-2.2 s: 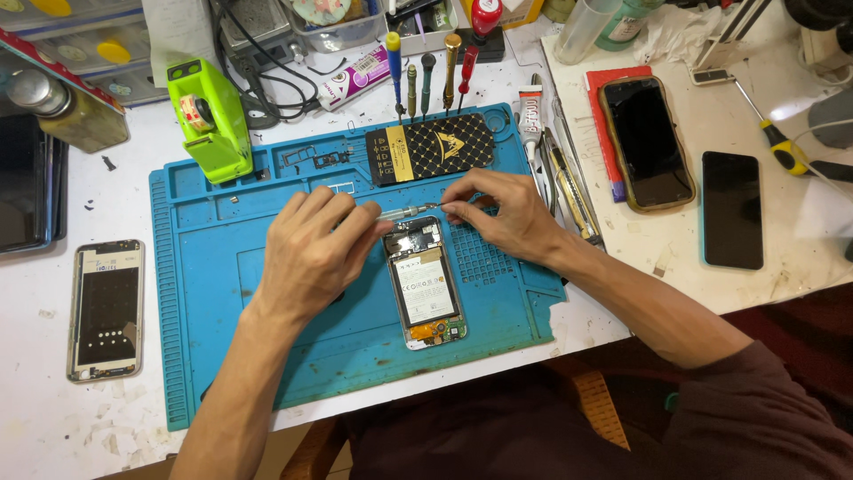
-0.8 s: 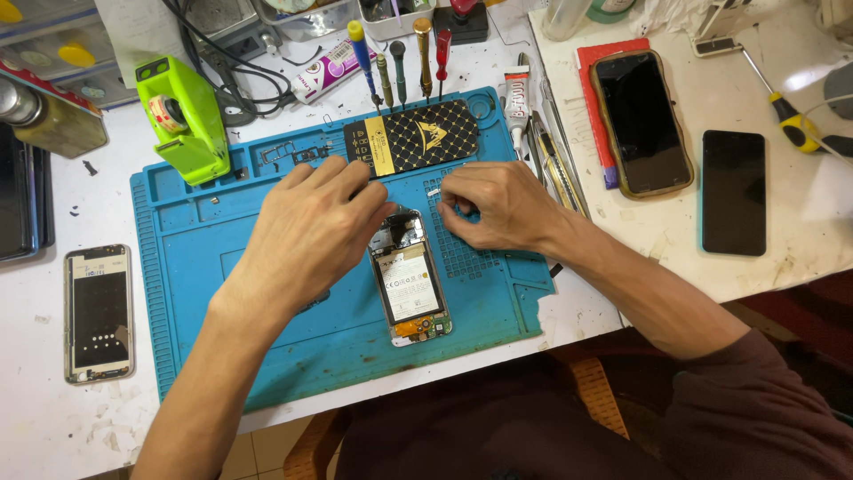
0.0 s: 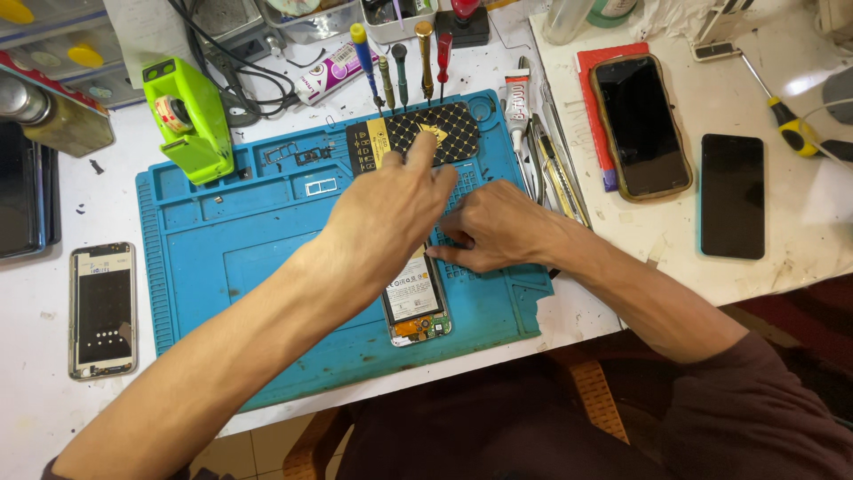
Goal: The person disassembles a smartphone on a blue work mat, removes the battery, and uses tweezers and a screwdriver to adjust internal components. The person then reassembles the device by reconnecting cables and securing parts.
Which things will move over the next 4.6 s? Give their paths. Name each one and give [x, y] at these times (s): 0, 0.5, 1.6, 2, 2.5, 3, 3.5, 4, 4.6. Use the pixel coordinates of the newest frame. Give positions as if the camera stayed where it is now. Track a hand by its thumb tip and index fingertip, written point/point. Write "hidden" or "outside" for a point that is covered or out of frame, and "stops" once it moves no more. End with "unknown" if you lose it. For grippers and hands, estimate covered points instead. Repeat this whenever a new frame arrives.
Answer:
silver precision screwdriver: hidden hidden hidden [332, 205] [372, 234] [376, 237] [377, 240] [376, 241] [366, 233]
left hand: [417, 201]/[425, 187] [422, 195]/[430, 183] [395, 196]/[409, 188] [323, 201]/[318, 208] [361, 233]/[354, 235] [367, 236]/[353, 240] [368, 233]/[356, 240] [373, 240]/[359, 237] [362, 234]/[340, 236]
right hand: [436, 252]/[476, 246] [440, 273]/[478, 250] [435, 279]/[451, 239] [425, 282]/[421, 230] [412, 236]/[399, 233] [407, 240]/[398, 238] [413, 238]/[401, 237] [408, 241]/[410, 241] [413, 230]/[413, 226]

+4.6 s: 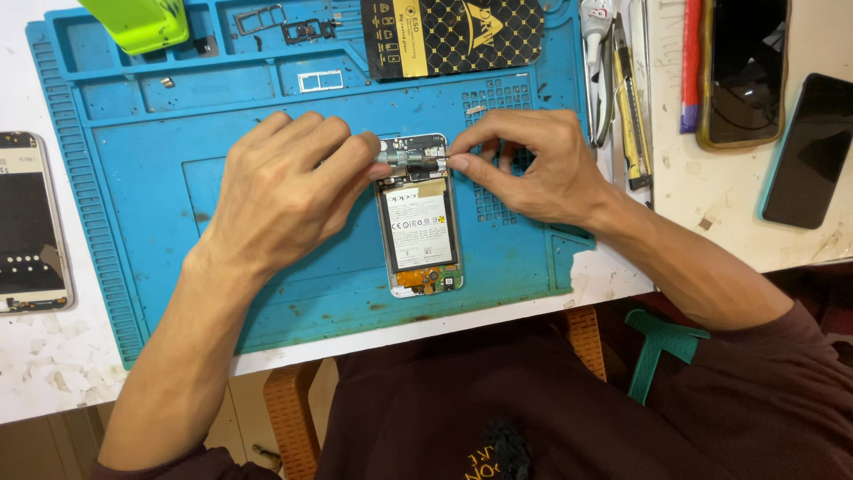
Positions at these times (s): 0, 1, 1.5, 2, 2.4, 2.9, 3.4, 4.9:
silver precision screwdriver: [395, 159] [402, 158] [401, 168] [398, 174] [410, 165] [386, 151] [345, 141] [328, 104]
left hand: [390, 160]/[358, 159] [385, 166]/[365, 174] [412, 180]/[395, 166] [407, 177]/[389, 172] [401, 153]/[362, 164] [378, 134]/[327, 153] [342, 120]/[307, 149] [316, 81]/[321, 105]
right hand: [451, 159]/[451, 154] [461, 152]/[460, 142] [485, 151]/[491, 143] [460, 166]/[458, 165] [458, 169]/[485, 169] [458, 161]/[507, 160] [480, 127]/[509, 142] [469, 111]/[479, 106]

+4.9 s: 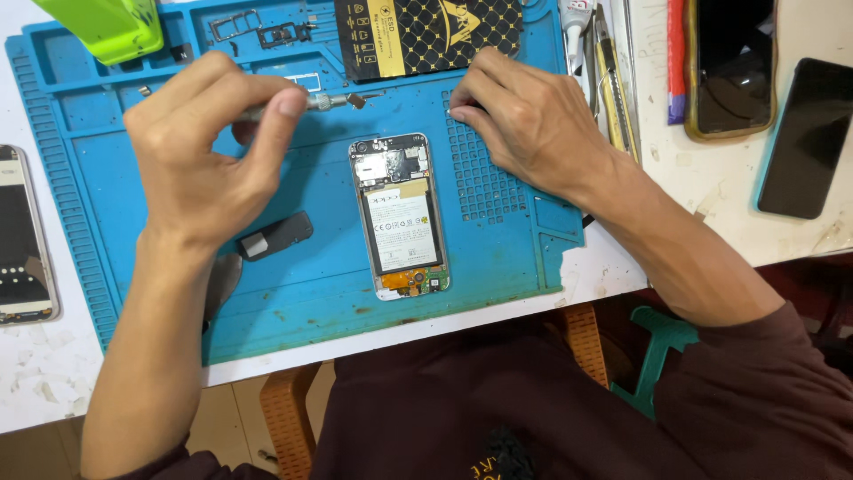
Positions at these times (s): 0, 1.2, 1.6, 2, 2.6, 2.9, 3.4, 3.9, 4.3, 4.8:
small silver metal bracket: hidden hidden [445, 109] hidden hidden hidden hidden hidden [420, 164] [405, 169]
left hand: [291, 80]/[297, 105] [284, 90]/[285, 102] [293, 93]/[290, 105] [291, 93]/[286, 109] [296, 94]/[291, 116] [291, 96]/[286, 115] [288, 93]/[282, 114] [295, 92]/[287, 114] stops
right hand: [454, 107]/[464, 101] [456, 115]/[462, 110] [453, 111]/[460, 103] [457, 116]/[460, 105] [458, 113]/[468, 104] [449, 120]/[467, 104] [464, 118]/[456, 96] [456, 127]/[445, 124] [431, 170]/[425, 161] [412, 170]/[412, 157]

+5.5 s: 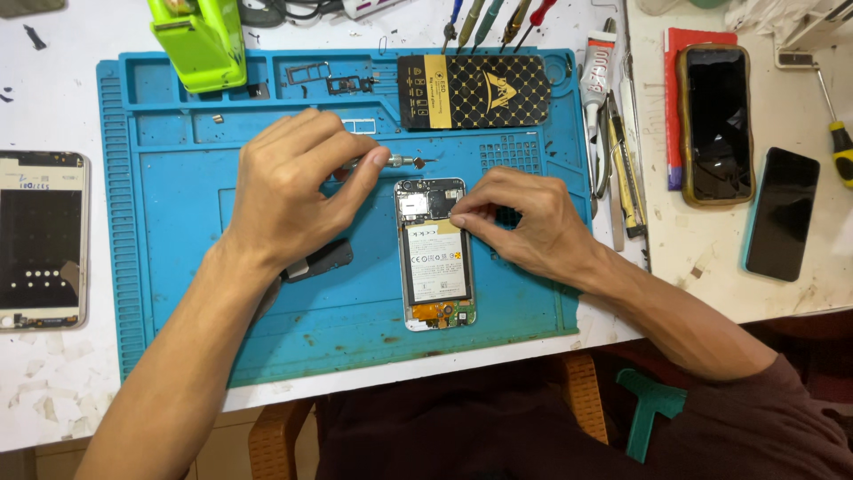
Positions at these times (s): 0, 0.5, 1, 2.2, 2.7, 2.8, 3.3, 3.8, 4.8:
silver precision screwdriver: [381, 160] [384, 163] [414, 199] [460, 211] [470, 213] hidden hidden hidden hidden
left hand: [382, 144]/[369, 158] [386, 147]/[368, 160] [407, 181]/[388, 192] [458, 196]/[419, 216] [466, 204]/[436, 215] [422, 206]/[455, 214] [466, 213]/[490, 214] [448, 230]/[489, 214] [478, 207]/[489, 204]
right hand: [451, 220]/[456, 213] [460, 218]/[456, 202] [475, 240]/[464, 207] [487, 227]/[478, 224] [486, 225]/[476, 221] [486, 228]/[479, 223] [515, 203]/[526, 211] [506, 200]/[529, 209] [504, 196]/[520, 207]

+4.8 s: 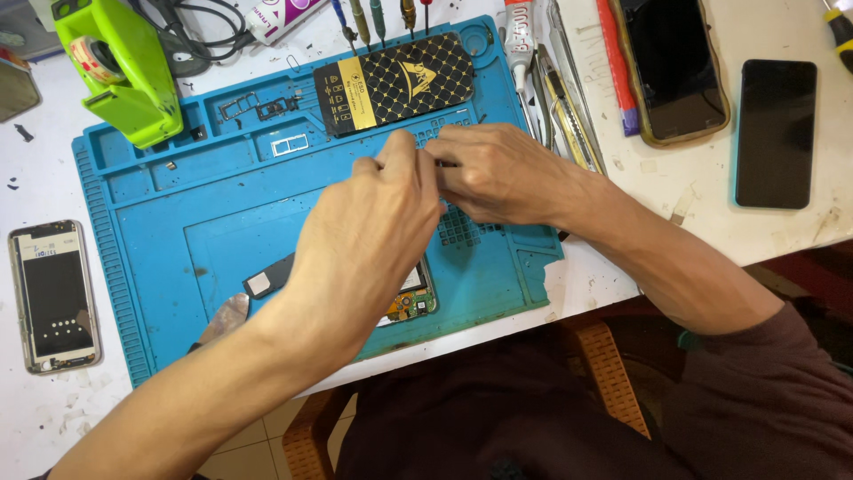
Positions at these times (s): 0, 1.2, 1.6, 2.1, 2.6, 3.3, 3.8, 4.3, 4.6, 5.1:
silver precision screwdriver: hidden [253, 252] [273, 282] [388, 316] [385, 317] [377, 327] [377, 340] [356, 340] [357, 341] [344, 242]
black plastic phone speaker cover: [275, 276] [266, 273] [295, 276] [402, 297] [397, 294] [394, 295] [391, 295] [390, 296] stops
left hand: [395, 190]/[406, 184] [277, 280]/[233, 271] [289, 303]/[265, 279] [381, 313]/[371, 303] [364, 307]/[367, 296] [371, 311]/[372, 294] [374, 319]/[373, 304] [365, 314]/[366, 293] [361, 308]/[362, 296] [336, 246]/[306, 246]
right hand: [436, 173]/[453, 180] [401, 327]/[406, 278] [410, 316]/[408, 297] [441, 313]/[446, 301] [427, 305]/[417, 274] [418, 302]/[418, 278] [430, 309]/[415, 289] [420, 304]/[414, 287] [417, 294]/[410, 285] [404, 258]/[395, 232]

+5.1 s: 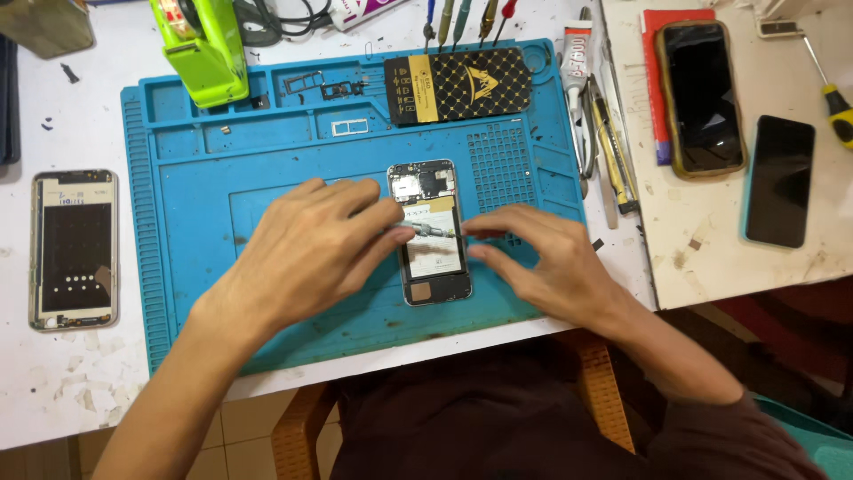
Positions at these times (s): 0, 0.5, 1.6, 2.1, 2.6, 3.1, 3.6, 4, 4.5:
silver precision screwdriver: [417, 229] [414, 202] [419, 213] [406, 203] [408, 202] [412, 205] [411, 225] hidden hidden
left hand: [409, 233]/[378, 230] [403, 207]/[375, 211] [409, 218]/[391, 222] [405, 207]/[385, 201] [409, 207]/[391, 199] [414, 214]/[394, 201] [415, 233]/[384, 229] [425, 287]/[387, 291] [422, 292]/[395, 298]
right hand: [470, 252]/[465, 226] [451, 206]/[447, 195] [455, 215]/[454, 208] [465, 197]/[463, 198] [464, 198]/[463, 199] [463, 199]/[462, 198] [451, 238]/[447, 202] [458, 287]/[444, 249] [459, 288]/[447, 252]

